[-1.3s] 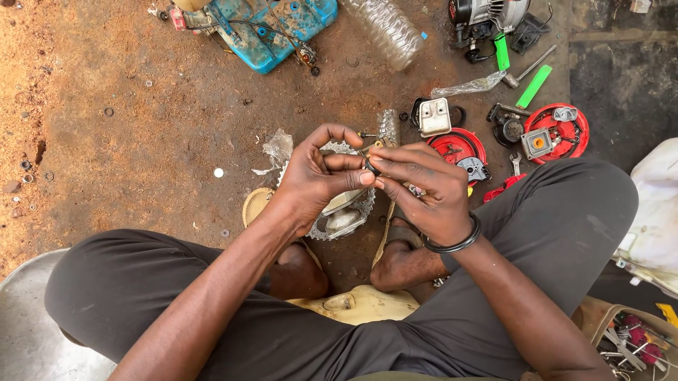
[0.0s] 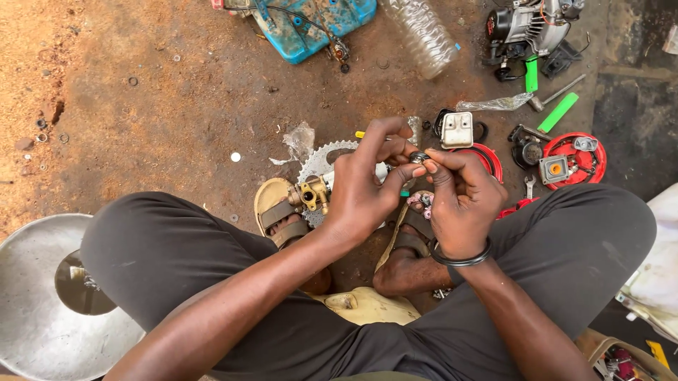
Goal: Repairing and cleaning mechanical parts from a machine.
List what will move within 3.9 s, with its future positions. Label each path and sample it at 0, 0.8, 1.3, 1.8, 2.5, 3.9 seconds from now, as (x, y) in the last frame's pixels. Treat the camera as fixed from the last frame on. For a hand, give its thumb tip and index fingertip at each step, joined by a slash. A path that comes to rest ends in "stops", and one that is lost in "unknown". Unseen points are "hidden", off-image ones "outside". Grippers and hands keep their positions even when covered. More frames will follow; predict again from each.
left hand: (413, 166)/(403, 125) (421, 164)/(407, 135) (424, 175)/(426, 137) (395, 148)/(386, 117) (387, 148)/(376, 125) (366, 158)/(392, 104)
right hand: (430, 162)/(431, 155) (432, 167)/(435, 148) (440, 164)/(433, 152) (402, 168)/(400, 154) (406, 163)/(408, 158) (446, 188)/(460, 201)

